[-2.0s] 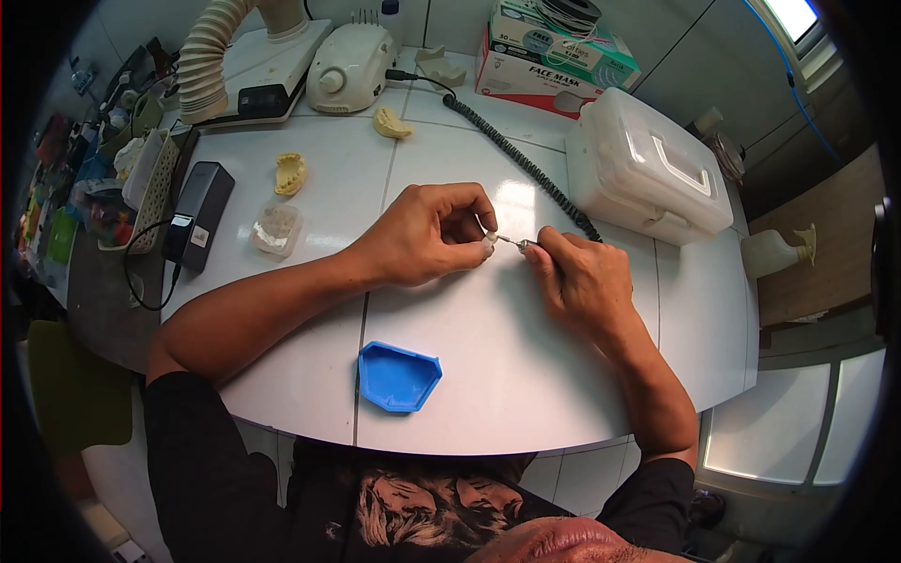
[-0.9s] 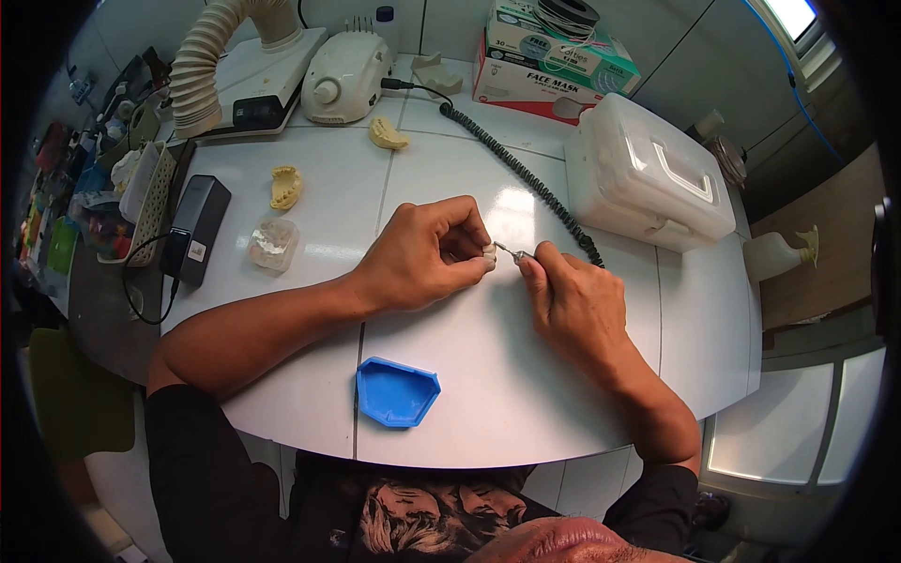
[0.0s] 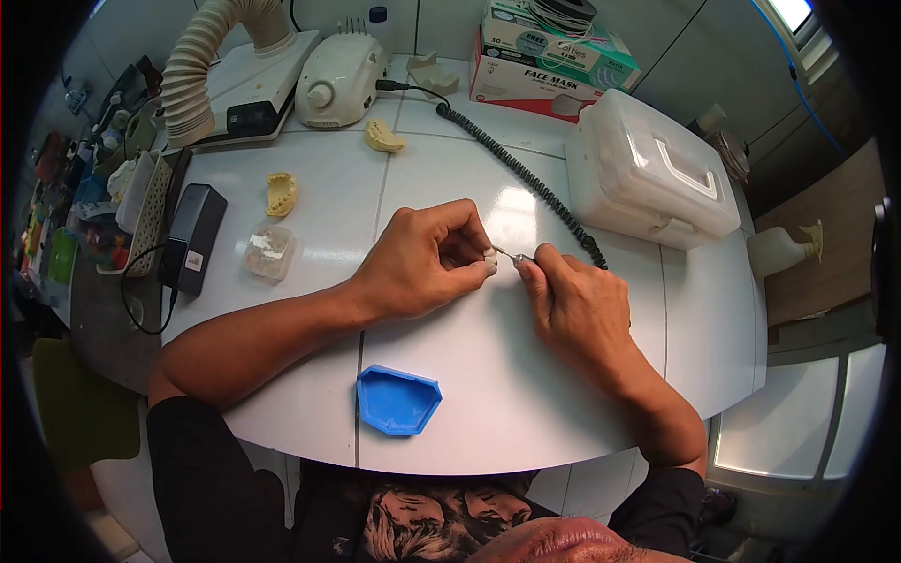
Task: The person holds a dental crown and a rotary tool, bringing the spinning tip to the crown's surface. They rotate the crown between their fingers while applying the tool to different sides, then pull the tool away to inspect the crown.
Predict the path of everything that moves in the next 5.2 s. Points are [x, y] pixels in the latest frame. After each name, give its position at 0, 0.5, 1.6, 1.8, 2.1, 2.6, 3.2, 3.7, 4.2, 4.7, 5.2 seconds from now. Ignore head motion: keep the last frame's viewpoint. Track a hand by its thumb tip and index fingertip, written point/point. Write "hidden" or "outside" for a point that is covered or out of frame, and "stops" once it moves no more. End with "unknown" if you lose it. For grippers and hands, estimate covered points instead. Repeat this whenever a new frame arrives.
small white dental crown: [490, 256] hidden [489, 243] [485, 237] [485, 243] [482, 241] [489, 253] stops

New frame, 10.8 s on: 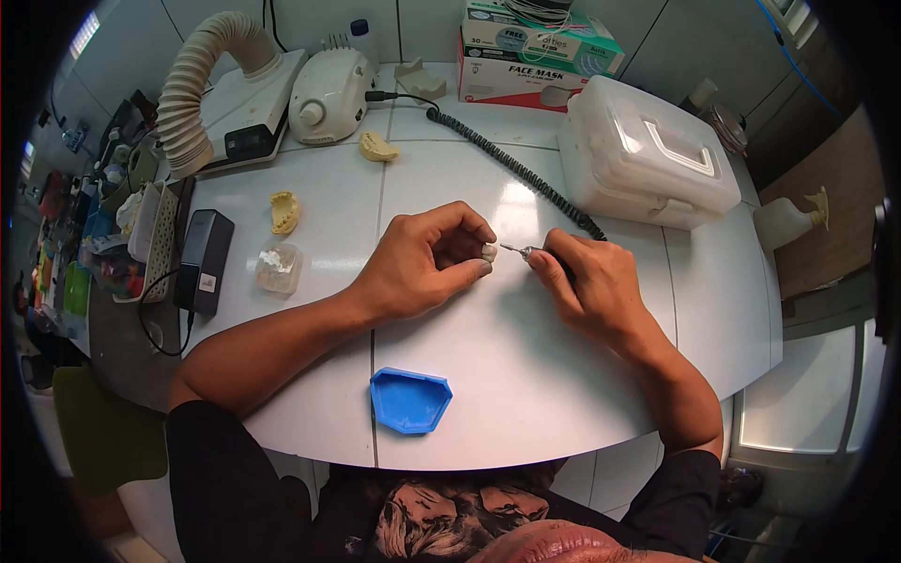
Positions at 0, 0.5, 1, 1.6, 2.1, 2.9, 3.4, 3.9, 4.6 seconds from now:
right hand: [530, 257]/[555, 265] [528, 261]/[557, 264] [533, 251]/[566, 261] [532, 254]/[568, 261] [521, 274]/[561, 270] stops

